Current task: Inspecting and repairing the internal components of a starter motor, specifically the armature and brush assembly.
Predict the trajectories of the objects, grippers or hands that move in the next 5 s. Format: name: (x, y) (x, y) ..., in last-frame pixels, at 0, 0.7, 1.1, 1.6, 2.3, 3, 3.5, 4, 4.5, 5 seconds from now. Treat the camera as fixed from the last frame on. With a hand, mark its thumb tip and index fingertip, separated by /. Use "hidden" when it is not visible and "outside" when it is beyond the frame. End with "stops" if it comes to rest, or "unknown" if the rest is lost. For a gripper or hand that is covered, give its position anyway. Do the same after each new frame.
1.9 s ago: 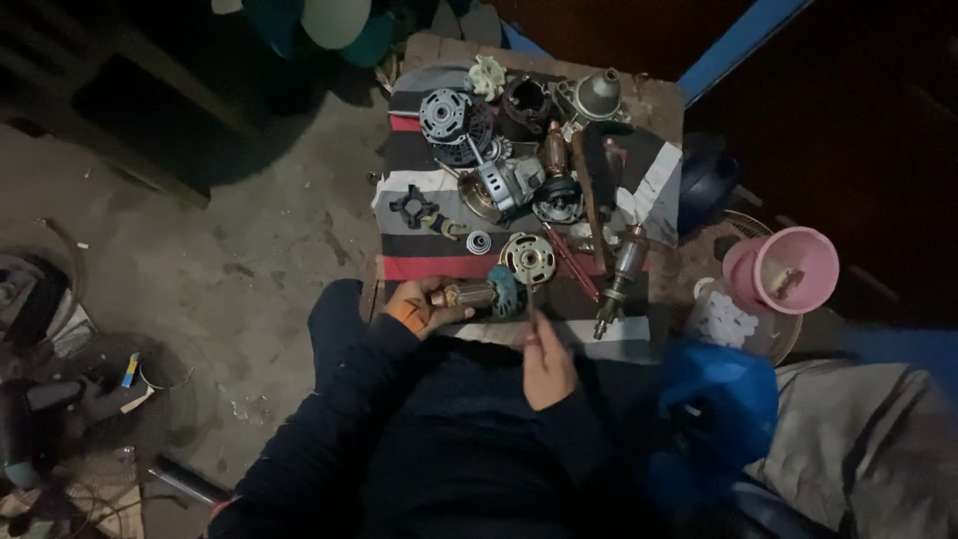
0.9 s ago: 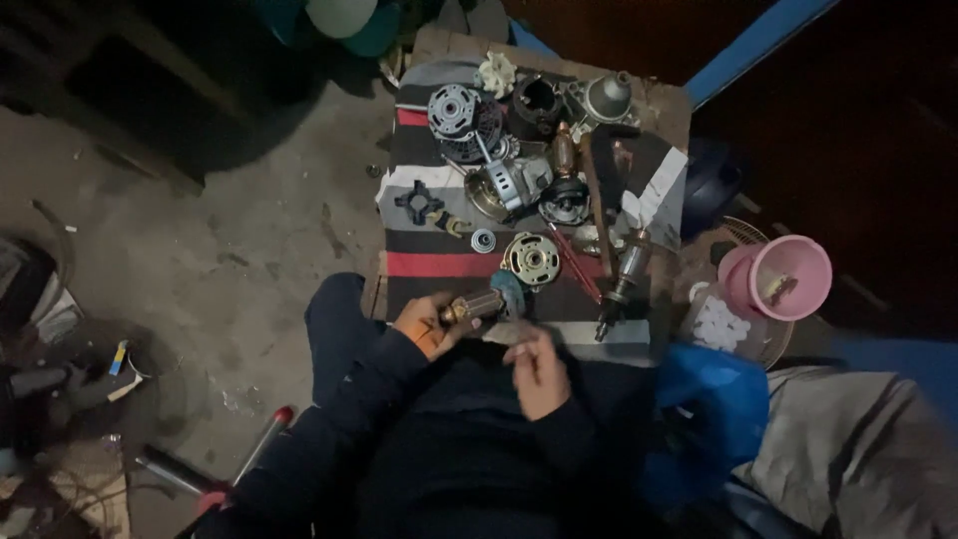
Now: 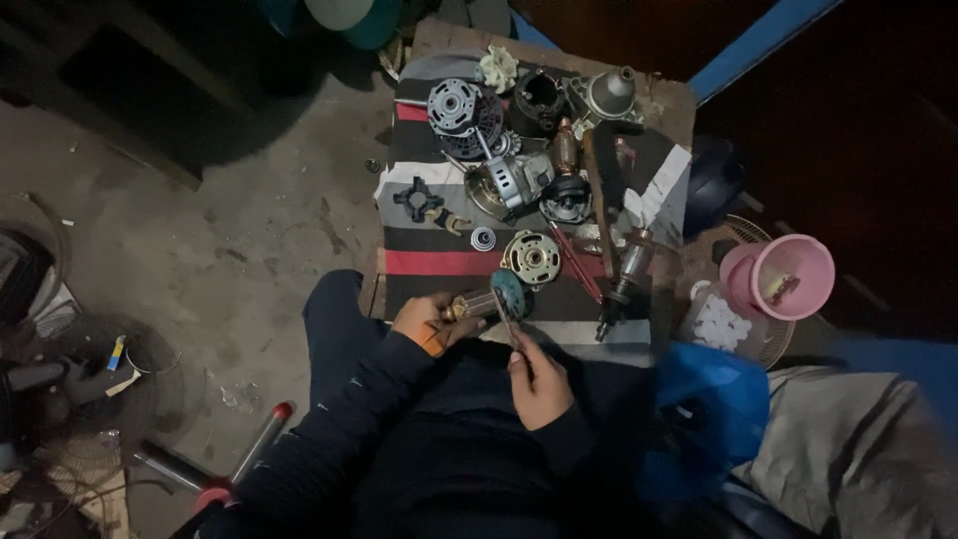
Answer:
thin metal file: (504, 314) (491, 308) (495, 305) (484, 309) (507, 306) (502, 304) (502, 291) (497, 307) (501, 294) (502, 289)
left hand: (479, 327)/(459, 310) (470, 325)/(463, 305) (473, 318)/(452, 310) (471, 325)/(457, 312) (480, 323)/(462, 299) (469, 313)/(456, 317) (471, 316)/(457, 305) (473, 319)/(458, 295) (470, 315)/(462, 301) (463, 289)/(460, 294)
right hand: (513, 357)/(511, 332) (497, 348)/(493, 329) (501, 344)/(500, 326) (494, 346)/(489, 326) (516, 345)/(513, 326) (511, 348)/(506, 332) (508, 327)/(505, 314) (503, 346)/(502, 332) (504, 326)/(501, 312) (506, 324)/(501, 309)

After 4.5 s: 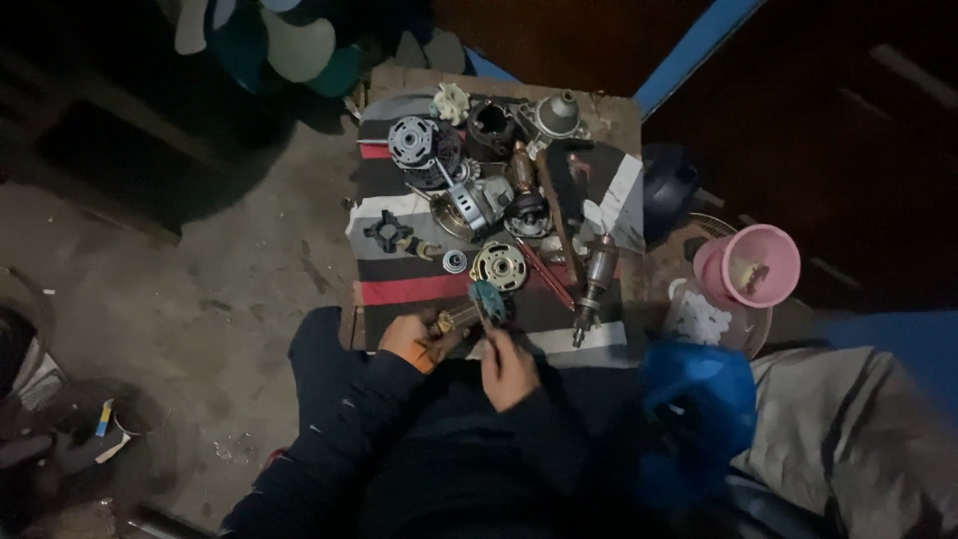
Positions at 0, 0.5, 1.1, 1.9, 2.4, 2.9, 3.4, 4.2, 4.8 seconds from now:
left hand: (456, 338)/(447, 326) (445, 313)/(444, 318) (460, 334)/(446, 326) (460, 341)/(442, 323) (461, 338)/(441, 333) (463, 333)/(445, 320) (465, 330)/(446, 324) (465, 329)/(445, 323) (455, 312)/(450, 326)
right hand: (489, 344)/(485, 332) (490, 343)/(485, 328) (494, 355)/(491, 341) (485, 356)/(477, 343) (499, 356)/(494, 341) (487, 362)/(484, 347) (491, 338)/(487, 329) (491, 336)/(486, 324) (502, 359)/(498, 345)

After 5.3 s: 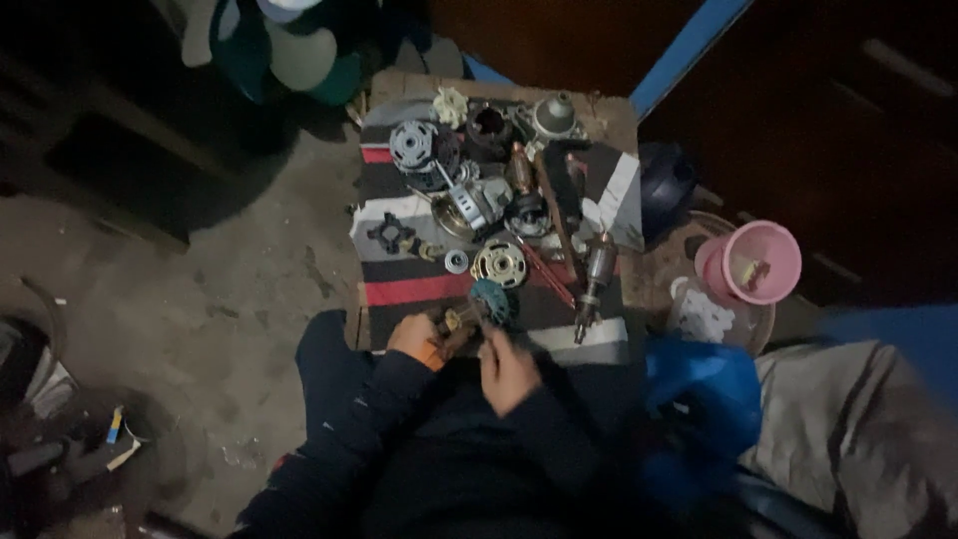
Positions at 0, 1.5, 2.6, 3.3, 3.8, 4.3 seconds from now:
left hand: (471, 344)/(454, 334) (470, 337)/(452, 336) (463, 324)/(455, 319) (465, 337)/(459, 309) (466, 340)/(450, 326) (460, 341)/(449, 334)

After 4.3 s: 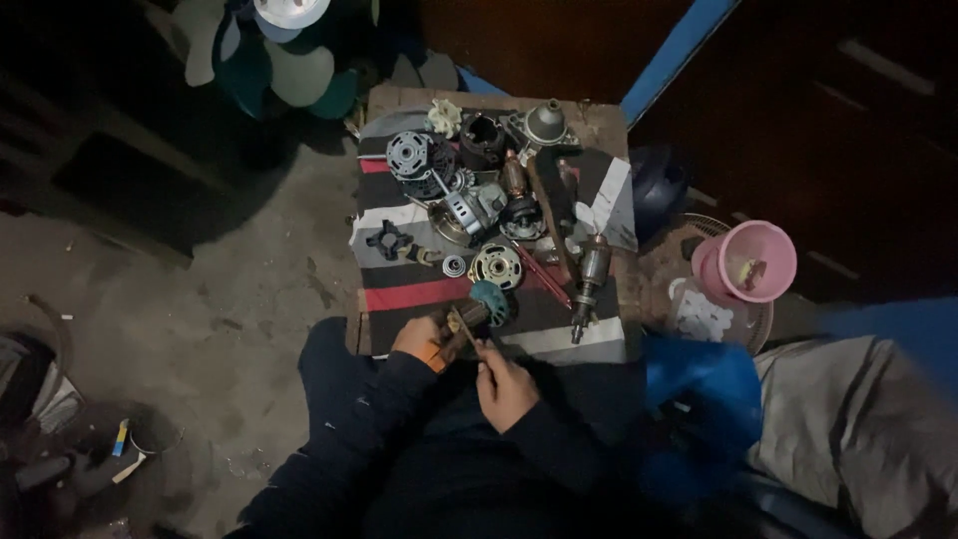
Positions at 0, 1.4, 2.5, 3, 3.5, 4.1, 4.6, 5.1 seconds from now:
thin metal file: (465, 328) (471, 329) (466, 338) (463, 311) (460, 321) (478, 308) (484, 319) (485, 317)
right hand: (484, 365)/(476, 354) (487, 365)/(481, 353) (485, 370)/(476, 358) (478, 342)/(472, 331) (475, 353)/(469, 338) (488, 336)/(482, 330) (494, 350)/(491, 344) (497, 351)/(494, 343)

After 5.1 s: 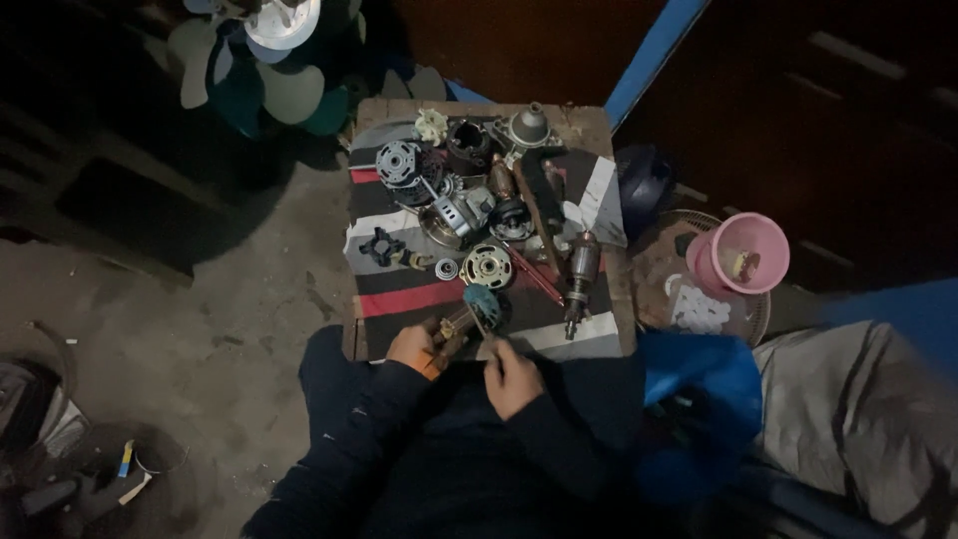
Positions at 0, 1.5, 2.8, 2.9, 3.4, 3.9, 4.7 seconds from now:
armature with teal fan: (464, 319) (478, 337) (486, 337) (484, 333) (478, 330) stops
thin metal file: (481, 326) (501, 354) (491, 326) (498, 341) (500, 348) (496, 334) (494, 325)
left hand: (455, 344)/(442, 334) (480, 353)/(463, 331) (471, 363)/(468, 323) (483, 352)/(467, 325) (474, 345)/(461, 321) (479, 346)/(461, 322) (478, 342)/(456, 328)
right hand: (494, 359)/(491, 352) (509, 385)/(506, 360) (501, 357)/(503, 361) (510, 378)/(506, 361) (514, 380)/(510, 367) (507, 365)/(499, 347) (503, 362)/(499, 339)

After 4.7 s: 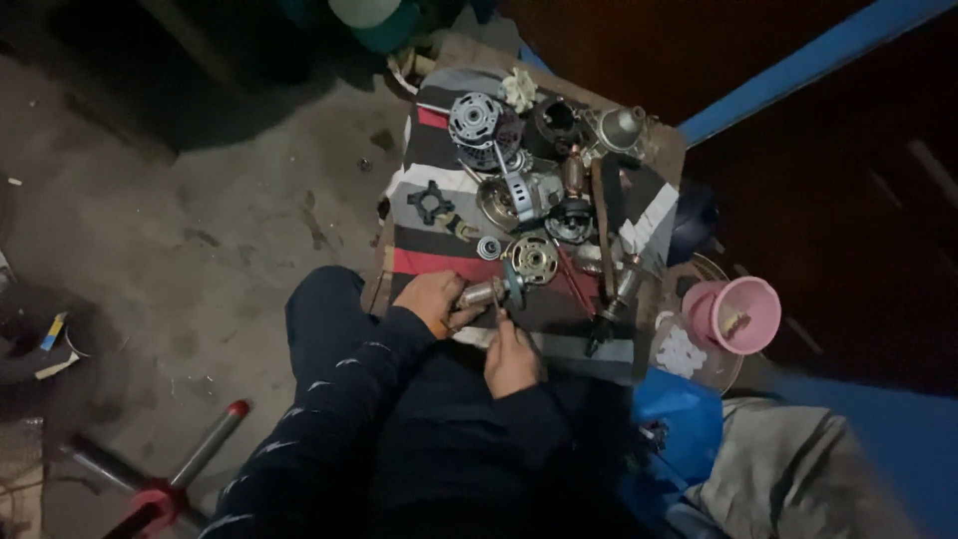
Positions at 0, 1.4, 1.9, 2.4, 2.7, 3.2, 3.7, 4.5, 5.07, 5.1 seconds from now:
thin metal file: (498, 299) (491, 330) (493, 301) (491, 339) (488, 326) (490, 338) (492, 300) (495, 324) (488, 293) (489, 291)
left hand: (479, 311)/(462, 292) (471, 346)/(456, 321) (463, 342)/(452, 327) (474, 347)/(453, 332) (464, 347)/(451, 338) (456, 337)/(446, 330) (464, 338)/(453, 332) (460, 326)/(446, 325) (463, 324)/(454, 323) (461, 322)/(456, 323)
right hand: (497, 338)/(499, 314) (505, 358)/(500, 355) (502, 335)/(499, 325) (496, 369)/(496, 365) (497, 355)/(495, 348) (495, 365)/(495, 359) (499, 336)/(496, 325) (503, 354)/(500, 352) (498, 327)/(494, 315) (497, 322)/(493, 310)

